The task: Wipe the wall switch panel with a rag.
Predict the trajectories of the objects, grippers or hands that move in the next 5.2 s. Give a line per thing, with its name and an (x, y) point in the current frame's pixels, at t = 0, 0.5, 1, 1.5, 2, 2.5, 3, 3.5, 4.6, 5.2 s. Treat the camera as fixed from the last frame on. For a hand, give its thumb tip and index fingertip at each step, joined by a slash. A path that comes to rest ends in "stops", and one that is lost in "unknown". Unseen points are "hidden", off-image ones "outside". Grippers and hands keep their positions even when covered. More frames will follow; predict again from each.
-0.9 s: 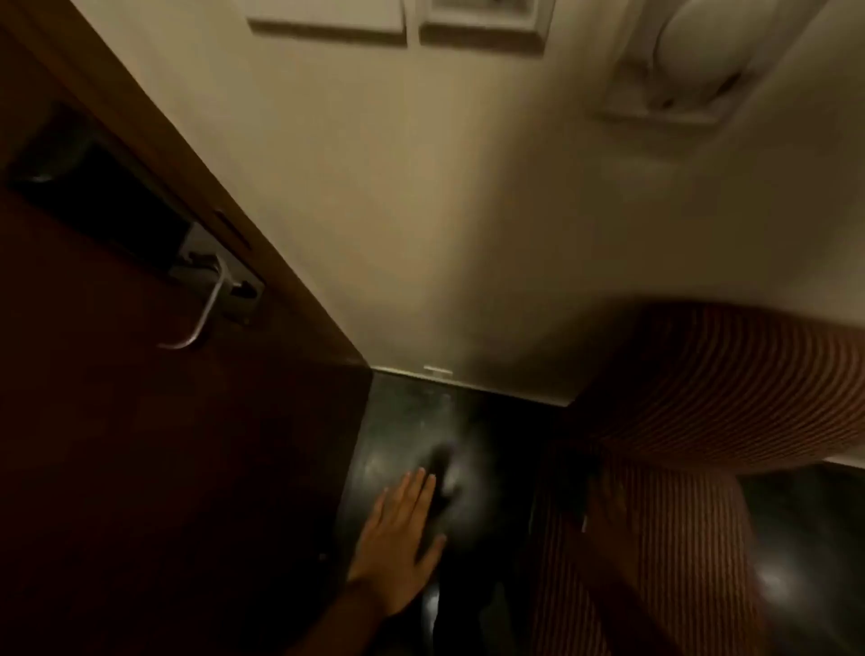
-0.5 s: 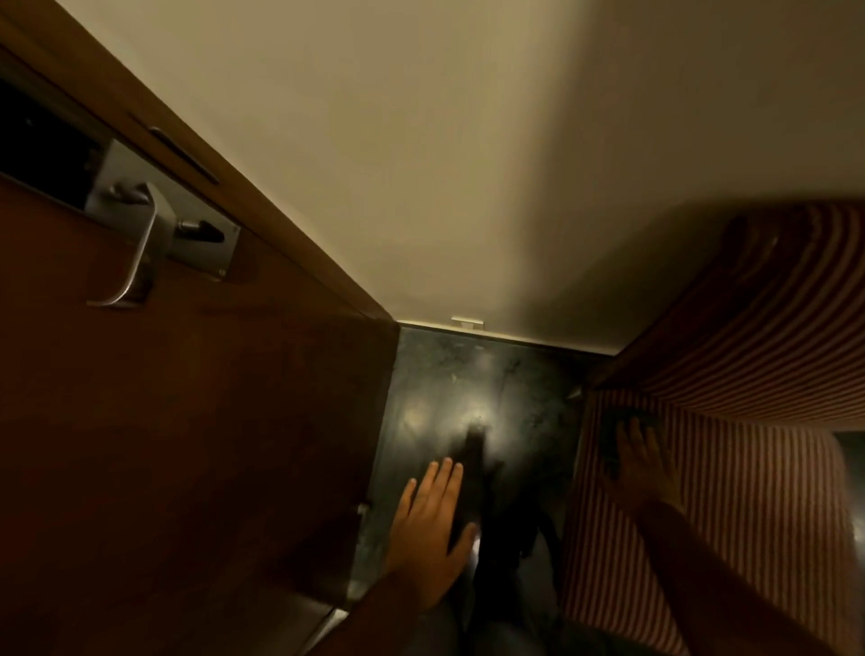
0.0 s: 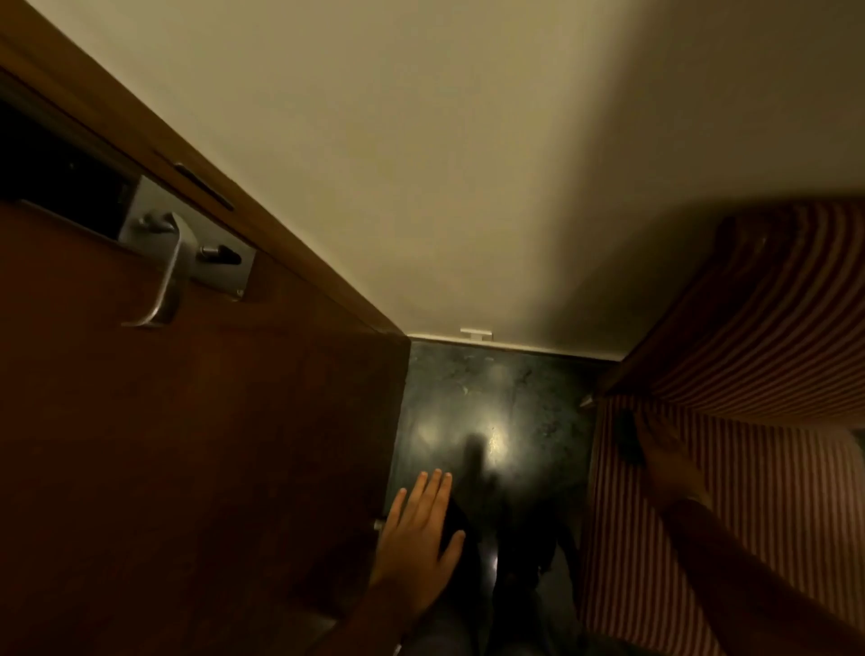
green rag: (630, 436) (561, 332) outside outside outside outside outside outside outside outside
left hand: (463, 527)/(447, 471) (402, 295)/(355, 213) unknown
right hand: (656, 462)/(646, 413) (568, 377)/(563, 282) unknown

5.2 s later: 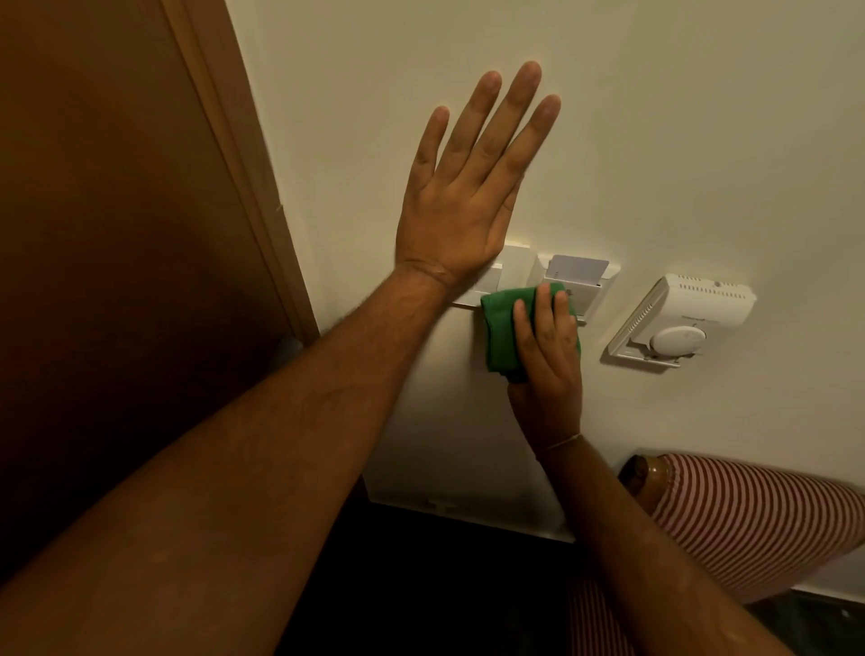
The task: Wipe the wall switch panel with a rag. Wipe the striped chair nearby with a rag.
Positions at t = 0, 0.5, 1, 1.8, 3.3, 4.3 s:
green rag: (520, 330) (564, 330) (549, 323) (544, 312) (537, 466) (620, 626)
left hand: (489, 166)/(532, 94) (489, 165)/(528, 94) (488, 162)/(517, 90) (487, 162)/(516, 92) (501, 203)/(495, 126) (568, 611)/(559, 567)
right hand: (522, 341)/(529, 298) (565, 336)/(585, 299) (544, 329)/(568, 296) (529, 319)/(565, 285) (541, 497)/(549, 442) outside/(624, 612)

